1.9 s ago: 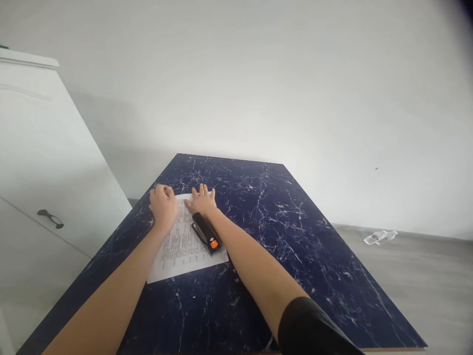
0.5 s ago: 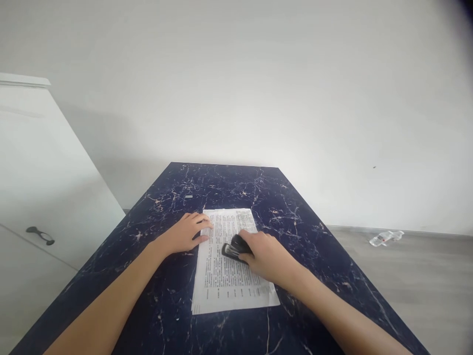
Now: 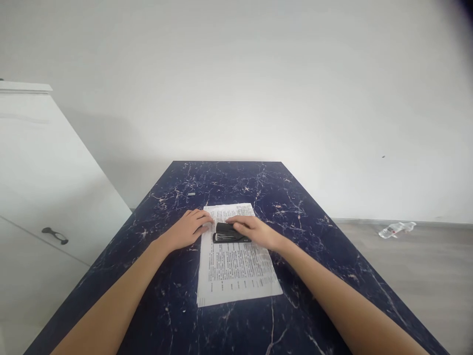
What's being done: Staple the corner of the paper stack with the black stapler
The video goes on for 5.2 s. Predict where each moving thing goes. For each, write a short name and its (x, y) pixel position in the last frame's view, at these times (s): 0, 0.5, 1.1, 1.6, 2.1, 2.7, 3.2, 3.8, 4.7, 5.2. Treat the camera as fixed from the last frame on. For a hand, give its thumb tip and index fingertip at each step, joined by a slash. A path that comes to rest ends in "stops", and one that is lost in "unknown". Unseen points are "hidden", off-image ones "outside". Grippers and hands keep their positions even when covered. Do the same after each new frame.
black stapler with orange button: (231, 233) (231, 233) (231, 232) (226, 223) (236, 219) (230, 226) stops
small strip of staples: (191, 193) (191, 193) (191, 193) (191, 193) (191, 193) (191, 193) hidden hidden (208, 224) (208, 224)
small strip of staples: hidden hidden hidden hidden hidden hidden (258, 205) (271, 201) stops
left hand: (209, 227)/(216, 224) (214, 251)/(223, 219) (216, 251)/(224, 221) (206, 205)/(214, 208) (198, 206)/(200, 210) (226, 235)/(226, 224) (192, 200)/(195, 199) (188, 204)/(191, 204) (216, 229)/(217, 226) (216, 229)/(214, 226)
right hand: (233, 228)/(225, 224) (242, 225)/(232, 225) (241, 225)/(234, 225) (238, 233)/(220, 230) (239, 226)/(236, 218) (230, 243)/(215, 239) (259, 204)/(261, 207) (272, 202)/(269, 196) (235, 227)/(230, 220) (235, 227)/(230, 220)

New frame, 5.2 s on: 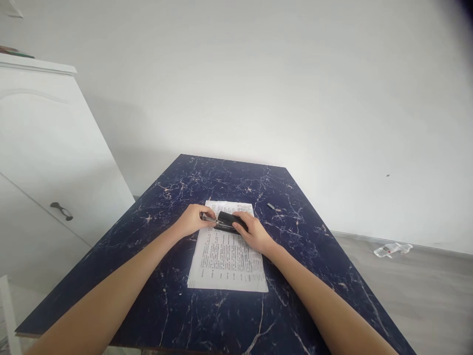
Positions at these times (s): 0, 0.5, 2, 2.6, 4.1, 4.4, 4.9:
black stapler with orange button: (231, 222) (231, 222) (232, 224) (256, 210) (254, 225) stops
stack of printed paper: (228, 246) (228, 246) (228, 246) (230, 244) (210, 212) (207, 218) (205, 214)
left hand: (216, 223)/(215, 220) (210, 224)/(214, 220) (218, 220)/(223, 220) (212, 221)/(203, 214) (201, 203)/(204, 200) (199, 207)/(203, 202) (197, 204)/(200, 199)
right hand: (235, 223)/(231, 216) (234, 228)/(231, 216) (235, 229)/(232, 219) (255, 212)/(257, 206) (252, 231)/(249, 223) stops

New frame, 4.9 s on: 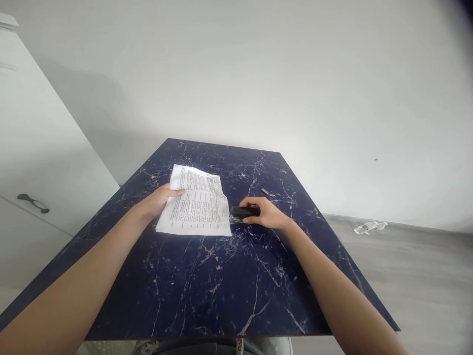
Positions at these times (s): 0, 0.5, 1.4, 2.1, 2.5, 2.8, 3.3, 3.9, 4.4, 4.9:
black stapler with orange button: (245, 214) (247, 214) (238, 216) (237, 217) (237, 218) (237, 217) (239, 215) (256, 205) (202, 196) (262, 233)
stack of printed paper: (196, 202) (198, 206) (201, 206) (200, 206) (200, 206) (200, 206) (200, 207) (199, 205) (199, 209) (260, 246)
left hand: (186, 192)/(190, 186) (187, 194)/(191, 187) (191, 195)/(194, 186) (191, 196)/(194, 187) (191, 196)/(195, 188) (192, 196)/(196, 188) (192, 197)/(195, 188) (188, 198)/(181, 191) (176, 188)/(170, 190) (174, 191)/(170, 189)
right hand: (245, 220)/(242, 213) (245, 222)/(243, 214) (230, 209)/(237, 221) (227, 212)/(233, 222) (228, 211)/(234, 222) (228, 212)/(232, 220) (225, 214)/(230, 216) (253, 200)/(255, 197) (197, 195)/(198, 187) (257, 230)/(254, 220)

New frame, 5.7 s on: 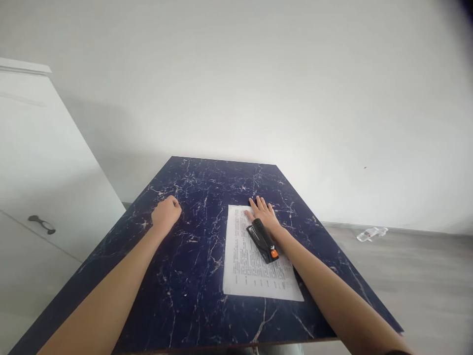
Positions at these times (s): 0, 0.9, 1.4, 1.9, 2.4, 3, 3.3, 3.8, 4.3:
black stapler with orange button: (263, 241) (185, 226) (228, 230) (230, 223) (231, 220) (230, 221) (229, 216) (236, 215) (233, 221)
stack of printed paper: (257, 252) (184, 240) (222, 243) stops
left hand: (176, 207)/(178, 207) (153, 192)/(159, 191) (207, 211)/(211, 212) (216, 233)/(217, 220) (215, 234)/(216, 217) (215, 232)/(215, 213) (206, 200)/(211, 204) (205, 203)/(206, 203) (227, 231)/(226, 217)
right hand: (245, 212)/(250, 200) (179, 212)/(167, 208) (223, 214)/(212, 211) (235, 225)/(230, 221) (244, 217)/(233, 210) (234, 226)/(231, 217) (240, 224)/(230, 218) (240, 220)/(238, 213) (233, 230)/(227, 219)

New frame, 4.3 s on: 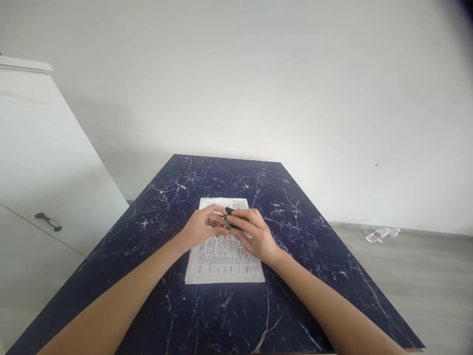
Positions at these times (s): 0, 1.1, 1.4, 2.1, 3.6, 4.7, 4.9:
left hand: (228, 231)/(228, 215) (188, 193)/(190, 202) (187, 195)/(189, 201) (188, 196)/(189, 203) (186, 199)/(187, 197) (188, 199)/(189, 193) (188, 200)/(190, 191)
right hand: (235, 229)/(228, 218) (268, 203)/(268, 204) (267, 205)/(266, 200) (262, 206)/(264, 208) (271, 203)/(268, 197) (275, 202)/(272, 202) (274, 203)/(271, 202)

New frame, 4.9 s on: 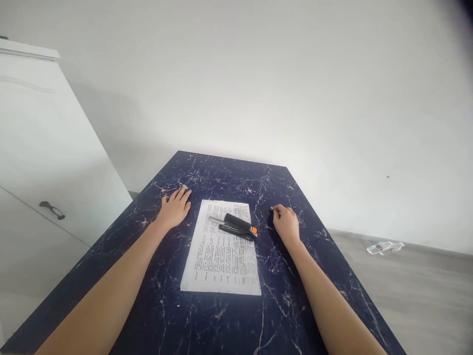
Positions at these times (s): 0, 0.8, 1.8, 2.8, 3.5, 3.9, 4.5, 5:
black stapler with orange button: (239, 227) (235, 228) (232, 239) (235, 235) (234, 236) (235, 236) (234, 242) (240, 232)
small strip of staples: (185, 186) (185, 186) hidden (210, 222) (215, 233) hidden hidden hidden
left hand: (189, 201)/(192, 192) (189, 201)/(192, 194) (189, 195)/(192, 188) (209, 227)/(217, 223) (213, 236)/(221, 236) (205, 235)/(216, 236) (220, 244)/(223, 238) (219, 224)/(217, 216)
right hand: (277, 211)/(273, 209) (238, 231)/(234, 218) (238, 242)/(231, 231) (237, 239)/(234, 228) (237, 239)/(233, 229) (238, 239)/(233, 229) (236, 246)/(231, 237) (239, 235)/(239, 225)

